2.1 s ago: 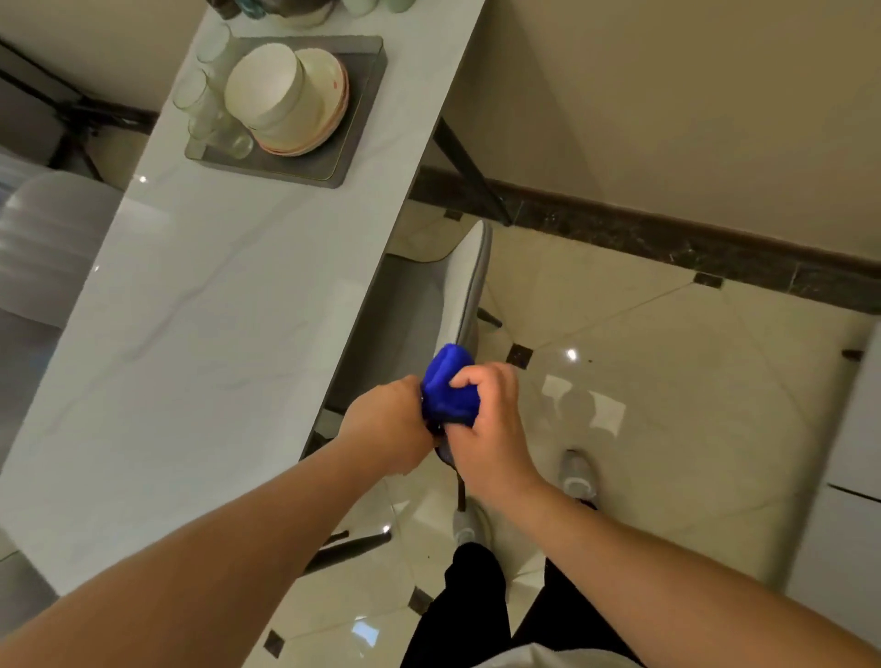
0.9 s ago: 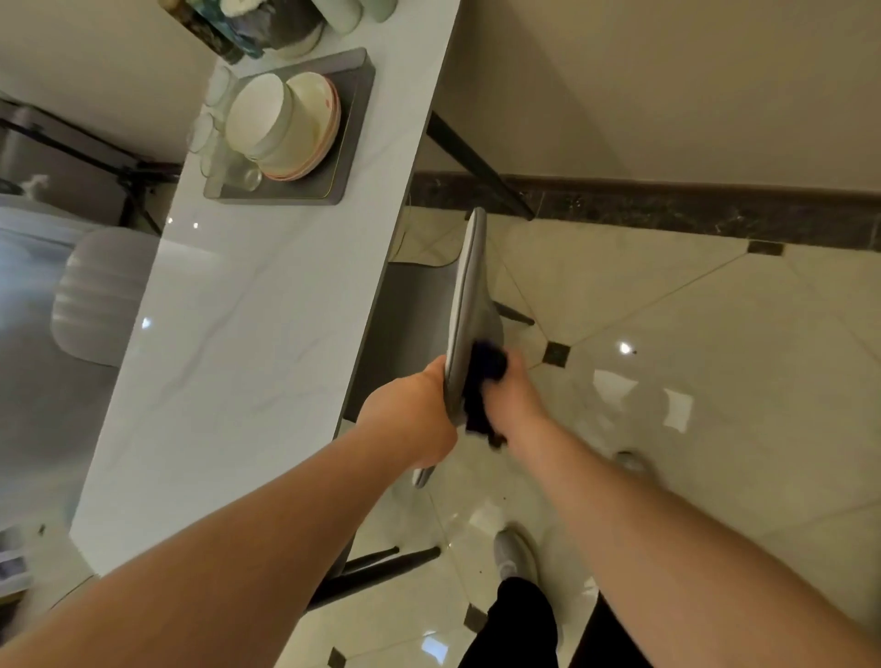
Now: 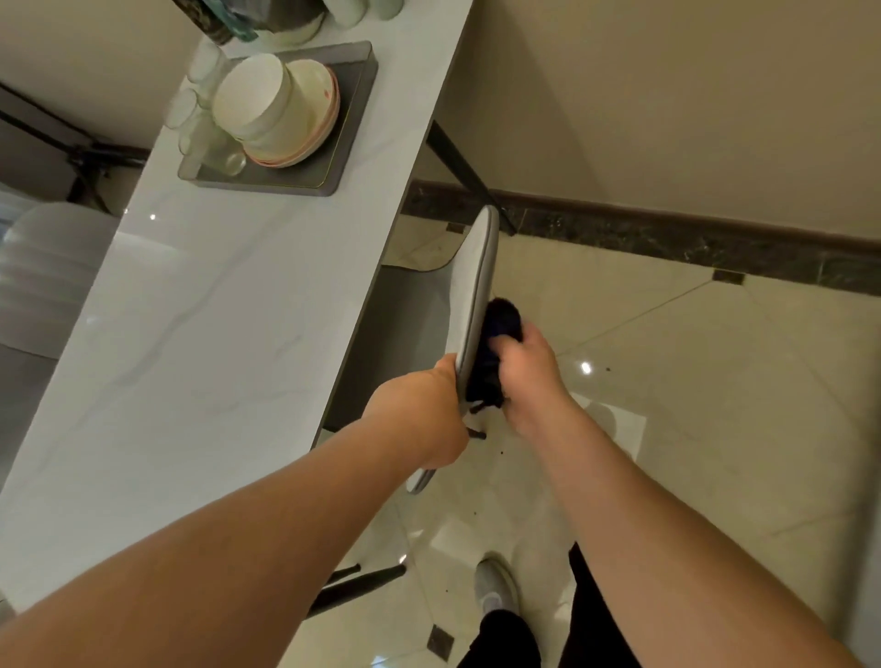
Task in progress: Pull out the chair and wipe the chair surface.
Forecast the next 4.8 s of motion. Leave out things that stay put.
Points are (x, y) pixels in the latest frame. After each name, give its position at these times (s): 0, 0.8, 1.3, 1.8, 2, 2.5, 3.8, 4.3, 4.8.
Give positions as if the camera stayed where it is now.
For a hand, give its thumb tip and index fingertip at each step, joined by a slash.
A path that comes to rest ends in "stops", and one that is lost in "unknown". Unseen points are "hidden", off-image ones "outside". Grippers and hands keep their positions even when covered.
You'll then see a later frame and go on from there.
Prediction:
blue and black cleaning cloth: (493, 351) (393, 423) (411, 482) (301, 635) outside outside outside outside outside
gray padded dining chair: (440, 331) (413, 382) (415, 392) stops
left hand: (447, 431)/(458, 361) (260, 596)/(276, 548) outside/(220, 634) outside outside outside outside outside outside
right hand: (491, 342)/(491, 316) (407, 458)/(390, 403) (419, 504)/(436, 449) (289, 635)/(303, 600) outside outside outside outside outside

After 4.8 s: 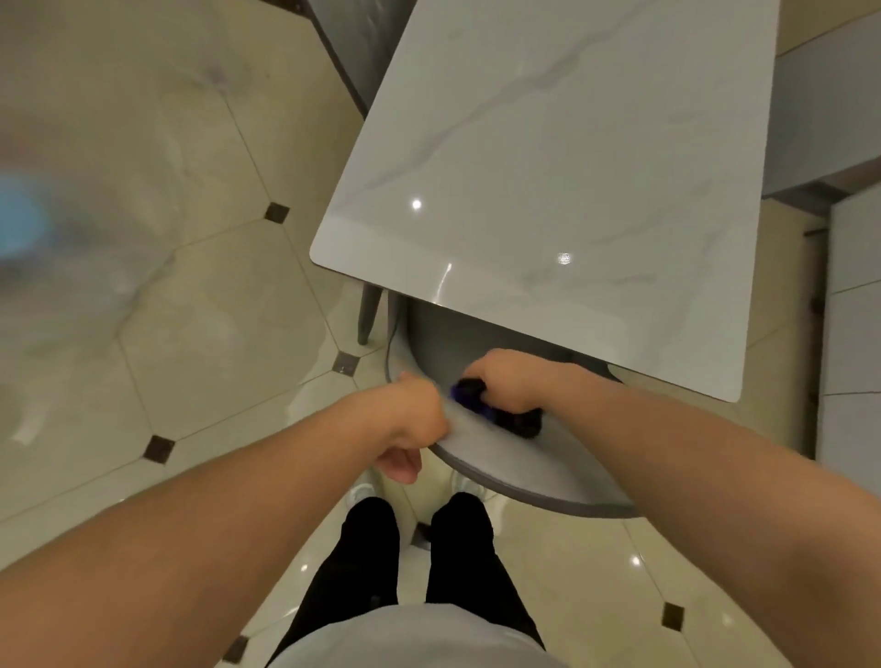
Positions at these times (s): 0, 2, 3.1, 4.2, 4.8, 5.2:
blue and black cleaning cloth: (493, 409) (503, 414) (630, 455) (457, 395) (432, 372) (497, 416)
left hand: (442, 422)/(415, 431) (437, 412)/(402, 362) (438, 418)/(435, 396) (437, 422)/(399, 351) (445, 422)/(404, 348) (448, 420)/(406, 347)
right hand: (493, 400)/(479, 398) (496, 408)/(510, 413) (631, 437)/(612, 427) (462, 389)/(446, 390) (441, 368)/(422, 353) (476, 395)/(482, 385)

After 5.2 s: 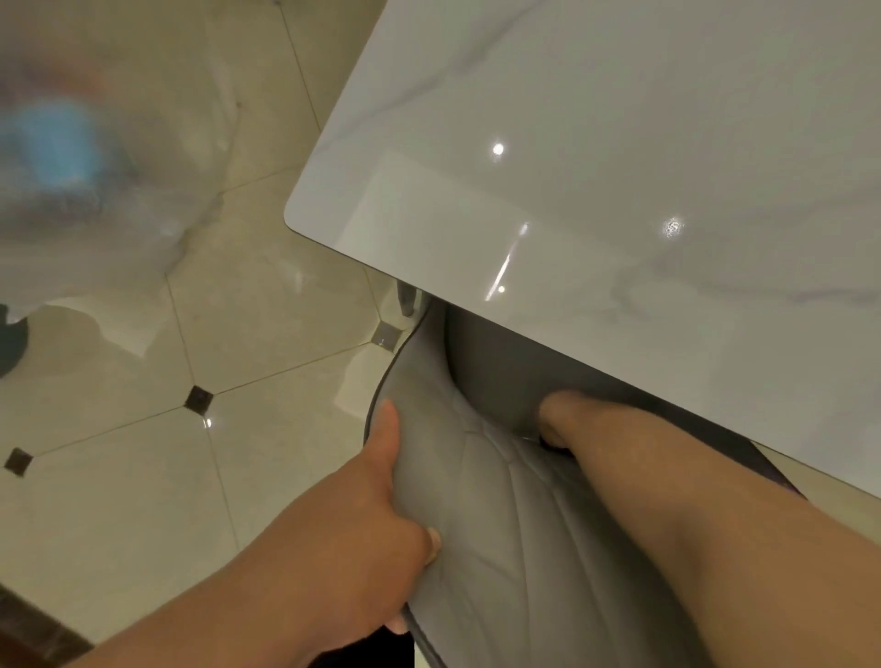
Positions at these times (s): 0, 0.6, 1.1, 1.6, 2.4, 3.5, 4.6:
blue and black cleaning cloth: (548, 443) (444, 374) (573, 446) (583, 592) outside outside outside
gray curved-back dining chair: (537, 503) (576, 545) (546, 545) (559, 595) (559, 618) outside outside
left hand: (437, 525)/(393, 380) (427, 523)/(386, 378) (427, 523)/(395, 389) (422, 509)/(408, 409) (432, 533)/(431, 506) outside outside/(442, 590)
right hand: (523, 413)/(535, 397) (472, 382)/(437, 351) (557, 433)/(558, 419) (603, 588)/(517, 559) outside outside outside

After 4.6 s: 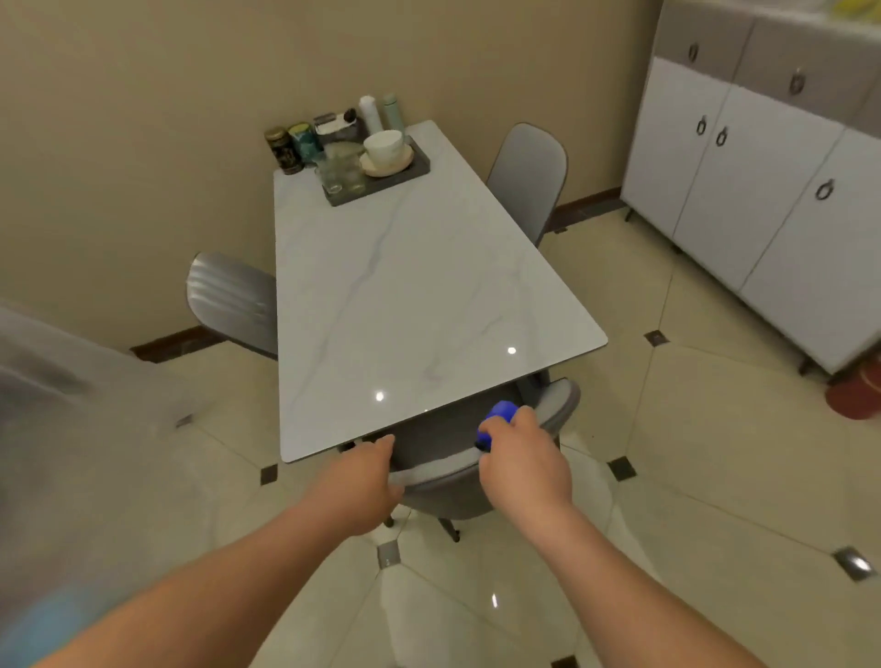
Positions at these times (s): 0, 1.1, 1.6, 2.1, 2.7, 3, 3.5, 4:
blue and black cleaning cloth: (497, 421) (70, 390) (170, 290) (169, 258) (207, 271) (242, 312) (228, 301) (192, 251)
gray curved-back dining chair: (454, 448) (151, 433) hidden hidden hidden hidden hidden hidden
left hand: (400, 478)/(392, 446) (54, 362)/(56, 360) (115, 278)/(119, 277) (155, 257)/(163, 260) (201, 252)/(203, 262) (208, 263)/(211, 271) (211, 262)/(213, 262) (213, 247)/(205, 263)
right hand: (499, 454)/(490, 434) (58, 369)/(73, 363) (166, 268)/(175, 276) (167, 257)/(173, 252) (209, 258)/(217, 261) (248, 300)/(260, 305) (235, 287)/(247, 289) (183, 254)/(200, 245)

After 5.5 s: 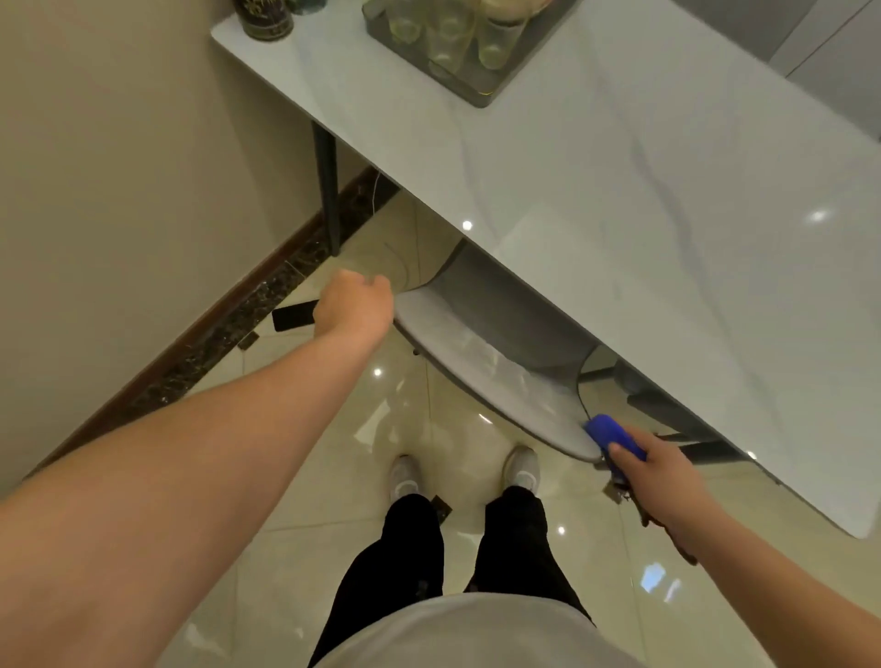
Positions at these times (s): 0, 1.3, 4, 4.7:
blue and black cleaning cloth: (617, 448) (494, 363) (471, 329) (494, 383)
gray padded dining chair: (502, 351) (510, 371) (501, 363) (515, 365)
left hand: (371, 278)/(370, 292) (448, 315)/(443, 302) (447, 328)/(444, 308) (471, 286)/(445, 290)
right hand: (609, 447)/(602, 446) (496, 367)/(494, 359) (463, 325)/(459, 325) (460, 334)/(458, 333)

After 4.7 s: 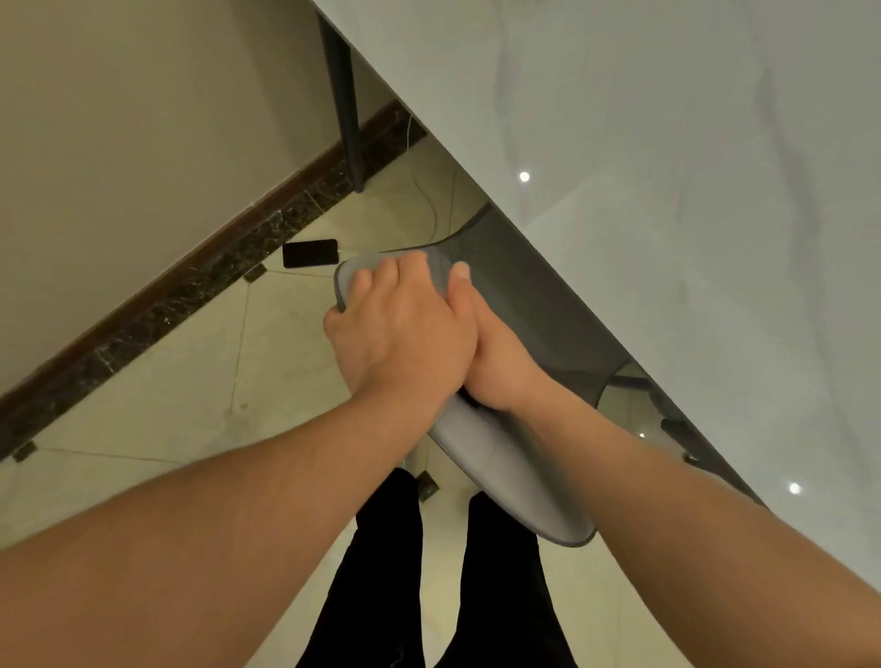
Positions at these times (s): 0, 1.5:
blue and black cleaning cloth: (469, 398) (436, 393)
gray padded dining chair: (509, 372) (415, 368)
left hand: (452, 262)/(421, 260) (251, 375)/(289, 392)
right hand: (436, 324)/(434, 321) (443, 499)/(431, 478)

